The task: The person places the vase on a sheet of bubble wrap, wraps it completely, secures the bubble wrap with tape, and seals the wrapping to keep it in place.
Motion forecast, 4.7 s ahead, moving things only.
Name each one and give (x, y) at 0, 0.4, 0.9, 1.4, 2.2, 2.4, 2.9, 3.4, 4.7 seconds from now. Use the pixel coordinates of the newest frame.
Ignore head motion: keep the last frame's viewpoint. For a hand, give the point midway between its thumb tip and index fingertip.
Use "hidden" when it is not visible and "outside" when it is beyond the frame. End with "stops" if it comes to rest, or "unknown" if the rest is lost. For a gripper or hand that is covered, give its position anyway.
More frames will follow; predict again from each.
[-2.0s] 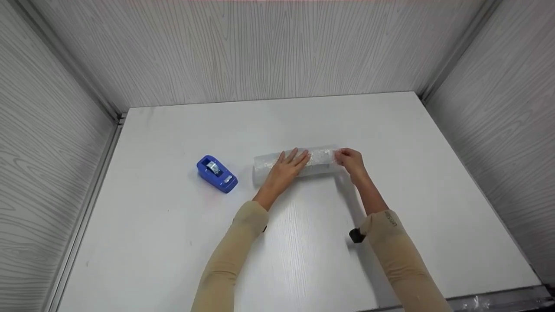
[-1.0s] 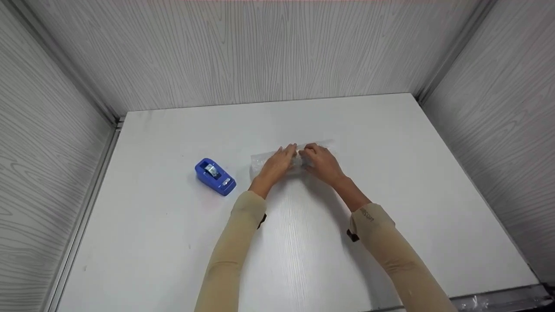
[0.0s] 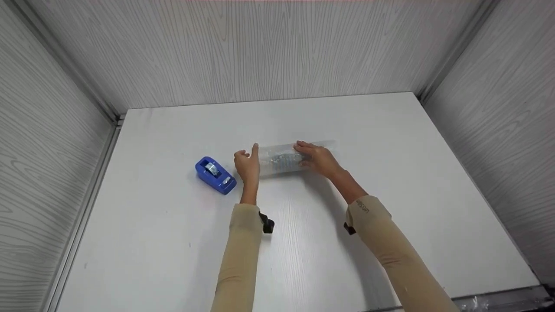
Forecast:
left hand: (248, 144) (255, 150) (257, 152) (261, 142) (291, 149) (291, 150) (293, 145) (293, 146) (292, 151)

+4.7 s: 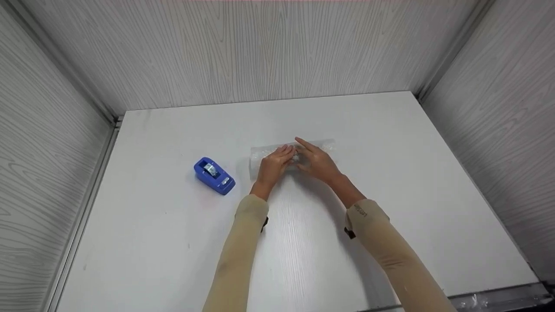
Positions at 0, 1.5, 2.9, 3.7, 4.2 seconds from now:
left hand: (291, 151) (245, 157) (222, 172) (222, 170) (222, 166)

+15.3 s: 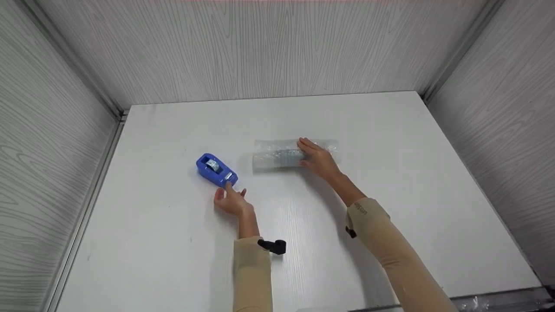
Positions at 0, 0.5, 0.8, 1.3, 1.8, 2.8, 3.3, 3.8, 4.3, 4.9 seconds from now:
blue tape dispenser: (217, 171) (217, 171) (217, 171) (217, 171) (214, 170) (205, 166) stops
left hand: (219, 182) (230, 176) (230, 173) (229, 174) (228, 173) (218, 175) (208, 174) stops

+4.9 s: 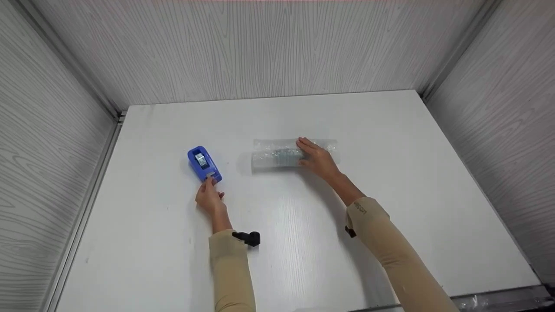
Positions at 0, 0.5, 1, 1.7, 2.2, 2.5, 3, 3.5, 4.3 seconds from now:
piece of clear tape: hidden hidden hidden hidden hidden (215, 186) (219, 186) (238, 173) (294, 143)
left hand: (209, 174) (208, 174) (210, 174) (210, 174) (211, 174) (211, 174) (215, 176) (237, 163) (291, 138)

